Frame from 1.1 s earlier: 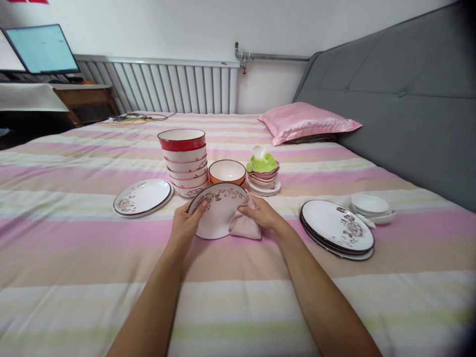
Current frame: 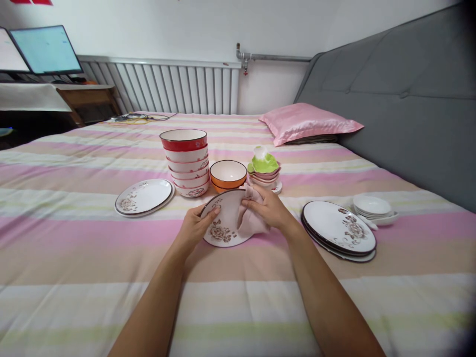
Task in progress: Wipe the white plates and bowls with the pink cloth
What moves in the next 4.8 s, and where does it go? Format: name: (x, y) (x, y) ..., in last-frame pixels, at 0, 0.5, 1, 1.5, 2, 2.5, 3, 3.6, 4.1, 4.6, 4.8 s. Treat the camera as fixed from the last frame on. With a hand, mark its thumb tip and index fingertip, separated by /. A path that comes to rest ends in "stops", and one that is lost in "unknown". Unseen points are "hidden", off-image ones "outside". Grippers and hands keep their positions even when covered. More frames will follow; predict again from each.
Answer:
white floral plate with dark rim: (230, 218) (226, 217) (225, 231) (226, 238) (222, 255) stops
pink cloth: (251, 213) (252, 224) (255, 237) (253, 246) (272, 270) (273, 283) (279, 283) (276, 281) (274, 284) (273, 282) (272, 279)
left hand: (223, 209)/(221, 213) (217, 206)/(213, 205) unknown
right hand: (244, 201)/(239, 191) (244, 209)/(241, 205) (242, 214)/(245, 221) (255, 225)/(257, 232) (286, 263)/(283, 264) (288, 294)/(287, 281) (291, 294)/(290, 281) (291, 293)/(290, 283) (291, 294)/(289, 285) (289, 292)/(287, 284) (288, 291)/(286, 283)

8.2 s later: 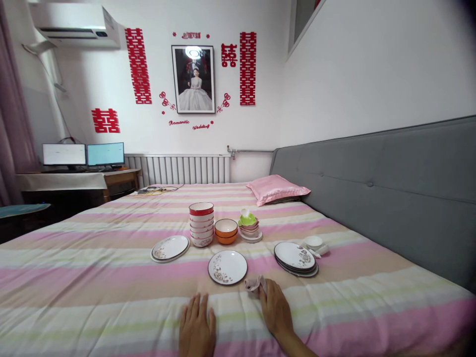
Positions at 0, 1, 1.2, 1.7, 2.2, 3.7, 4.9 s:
white floral plate with dark rim: (228, 267) (228, 267) (228, 267) (232, 266) hidden (237, 249) (237, 249)
pink cloth: (254, 286) (258, 287) (262, 281) (254, 246) (242, 255) (231, 244) (237, 257)
left hand: (209, 312)/(207, 295) (212, 312)/(210, 295) (214, 310)/(211, 295) (218, 257)/(217, 267) unknown
right hand: (262, 288)/(262, 286) (265, 286)/(266, 287) (268, 276)/(269, 282) (254, 234)/(254, 230) (244, 250)/(239, 246) (231, 246)/(227, 240) (233, 247)/(224, 244)

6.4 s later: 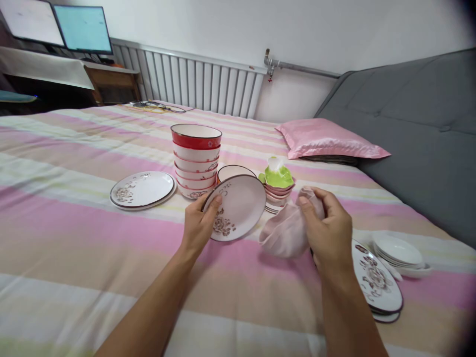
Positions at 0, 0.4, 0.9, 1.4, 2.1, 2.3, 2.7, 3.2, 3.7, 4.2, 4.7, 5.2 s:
white floral plate with dark rim: (234, 207) (234, 211) (233, 210) (234, 212) (240, 225) (240, 225) (239, 227) (244, 221) (243, 225) stops
pink cloth: (289, 228) (275, 230) (261, 235) (290, 215) (254, 216) (255, 218) (239, 210) (230, 239) (243, 254) (264, 246) (260, 231) (233, 221)
left hand: (223, 198)/(223, 203) (224, 199)/(219, 215) (223, 199)/(216, 216) (216, 195)/(209, 214) (231, 202)/(221, 221) (232, 204)/(222, 222) (226, 202)/(228, 223) (224, 202)/(229, 222) (228, 202)/(229, 224) (232, 205)/(220, 223) (236, 207)/(227, 226) (227, 204)/(233, 226)
right hand: (300, 198)/(304, 190) (277, 208)/(291, 189) (265, 229)/(264, 221) (298, 205)/(301, 196) (246, 220)/(249, 203) (254, 217)/(252, 197) (250, 228)/(231, 209) (241, 249)/(222, 249) (258, 254)/(236, 253) (270, 231)/(256, 225) (266, 212)/(257, 199) (242, 229)/(225, 234)

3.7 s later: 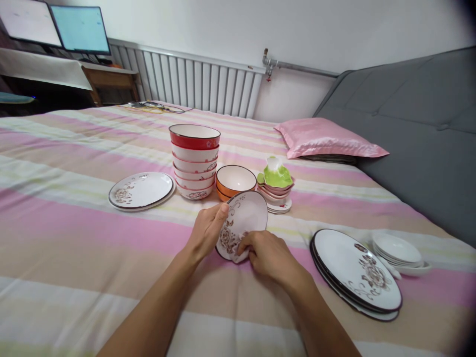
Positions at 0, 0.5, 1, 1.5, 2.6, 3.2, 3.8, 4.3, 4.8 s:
pink cloth: (242, 254) (263, 246) (259, 231) (232, 221) (257, 241) (230, 257) (250, 232) (262, 235) (248, 251)
left hand: (227, 203)/(228, 224) (230, 205)/(219, 223) (234, 208)/(225, 226) (225, 205)/(232, 226) (236, 209)/(227, 226) stops
right hand: (257, 254)/(236, 254) (269, 231)/(255, 225) (264, 212)/(256, 199) (241, 229)/(224, 235) (264, 235)/(249, 236) (242, 257)/(225, 263) (256, 215)/(245, 212) (268, 209)/(263, 203) (240, 229)/(228, 224)

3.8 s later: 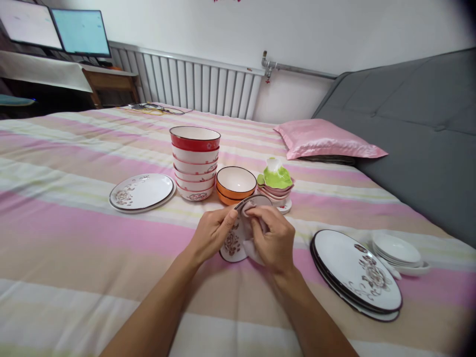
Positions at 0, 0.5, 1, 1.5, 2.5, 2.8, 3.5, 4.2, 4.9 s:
pink cloth: (251, 233) (263, 236) (249, 252) (260, 274) (254, 262) (256, 270) (261, 244) (264, 268) (261, 256)
left hand: (236, 211)/(233, 227) (236, 211)/(225, 228) (234, 210)/(229, 229) (233, 208)/(226, 226) (233, 209)/(227, 227) (233, 209)/(222, 225) (235, 212)/(226, 228) (234, 210)/(222, 227) (231, 206)/(219, 224)
right hand: (257, 216)/(246, 213) (269, 210)/(263, 204) (241, 230)/(230, 226) (250, 253)/(235, 258) (244, 230)/(229, 226) (250, 249)/(232, 255) (262, 213)/(254, 207) (250, 249)/(240, 249) (255, 255)/(257, 241)

